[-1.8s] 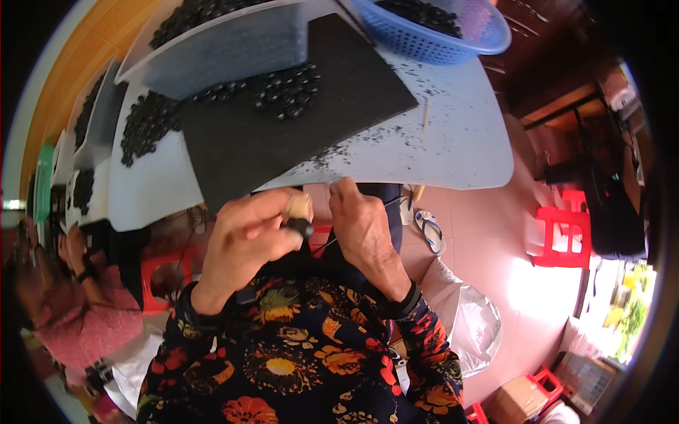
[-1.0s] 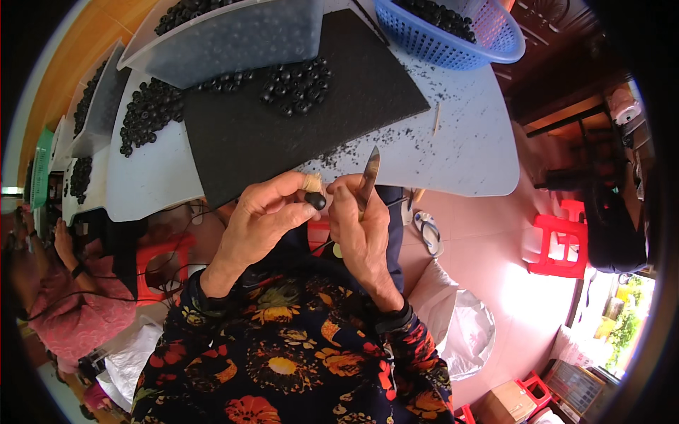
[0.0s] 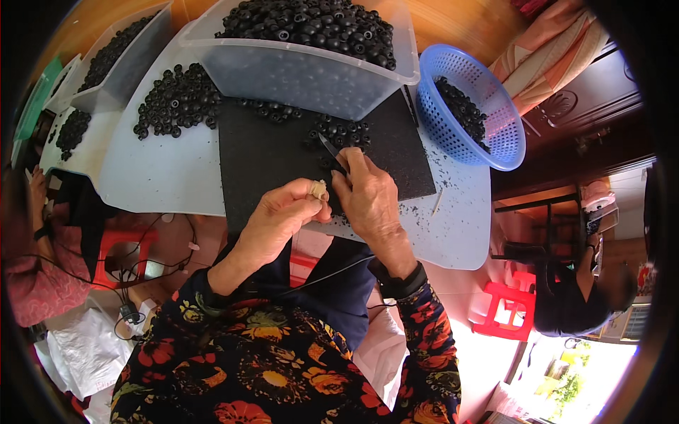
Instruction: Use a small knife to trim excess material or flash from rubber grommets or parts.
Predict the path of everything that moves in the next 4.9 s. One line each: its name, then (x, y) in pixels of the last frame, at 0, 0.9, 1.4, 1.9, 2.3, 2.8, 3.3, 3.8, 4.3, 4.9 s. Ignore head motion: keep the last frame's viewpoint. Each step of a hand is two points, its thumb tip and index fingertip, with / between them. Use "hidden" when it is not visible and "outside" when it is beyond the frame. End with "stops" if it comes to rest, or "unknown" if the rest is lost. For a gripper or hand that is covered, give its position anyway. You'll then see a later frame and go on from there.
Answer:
small knife with pale yellow handle: (342, 163) (370, 235) (372, 248) (374, 255) (345, 252) (347, 255) (371, 250) (346, 262) (342, 260) (347, 255)
black rubber grommet: hidden (340, 220) (342, 230) (342, 239) (345, 240) (349, 243) (353, 272) (347, 251) (345, 249) (335, 260)
left hand: (313, 203)/(326, 202) (333, 229)/(339, 208) (336, 235)/(345, 218) (336, 243)/(345, 230) (337, 246)/(352, 234) (341, 248)/(357, 238) (347, 276)/(362, 270) (340, 255)/(352, 246) (335, 254)/(350, 241) (331, 263)/(344, 253)
right hand: (339, 173)/(347, 163) (357, 222)/(346, 219) (360, 235)/(350, 234) (359, 246)/(348, 247) (342, 258)/(352, 256) (341, 258)/(353, 253) (364, 258)/(370, 259) (341, 267)/(353, 269) (337, 266)/(351, 266) (340, 260)/(351, 265)

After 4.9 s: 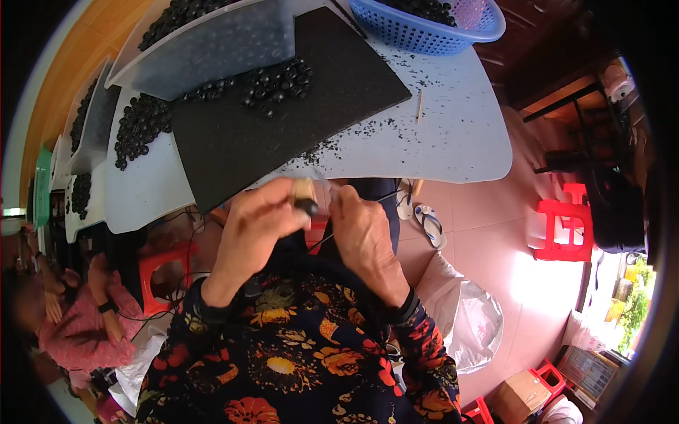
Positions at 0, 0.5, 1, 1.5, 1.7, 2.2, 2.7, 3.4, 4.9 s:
small knife with pale yellow handle: (333, 199) (356, 214) (450, 25) (270, 113) (278, 115) (293, 161) (340, 160) (370, 201) (334, 203)
black rubber grommet: hidden hidden hidden hidden (277, 126) (274, 169) (299, 167) (345, 197) (281, 205)
left hand: (301, 211)/(314, 196) (303, 204)/(317, 196) (268, 155)/(282, 135) (248, 151)/(253, 137) (249, 147)/(258, 135) (261, 157)/(278, 155) (286, 171)/(305, 162) (338, 204)/(352, 188) (274, 217)/(290, 190)
right hand: (327, 208)/(342, 209) (328, 200)/(329, 193) (414, 24)/(414, 11) (276, 123)/(282, 111) (279, 129)/(287, 115) (281, 173)/(277, 163) (321, 166)/(313, 160) (369, 210)/(370, 210) (314, 197)/(306, 212)

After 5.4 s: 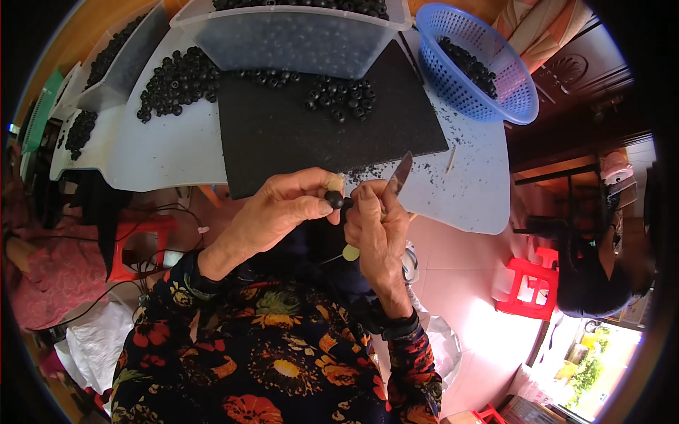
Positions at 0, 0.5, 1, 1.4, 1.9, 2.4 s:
small knife with pale yellow handle: (384, 201) (492, 116) (350, 122) (340, 155) (364, 159) (366, 161)
black rubber grommet: hidden hidden (341, 120) (337, 134) (331, 153) (329, 154)
left hand: (326, 204)/(345, 192) (321, 143)/(334, 140) (310, 147)/(321, 144) (317, 146)/(328, 133) (323, 159)/(339, 152) (323, 162)/(334, 148)
right hand: (362, 192)/(353, 197) (467, 90)/(465, 86) (345, 126)/(352, 119) (337, 152)/(344, 150) (341, 153)/(343, 151) (340, 160)/(339, 161)

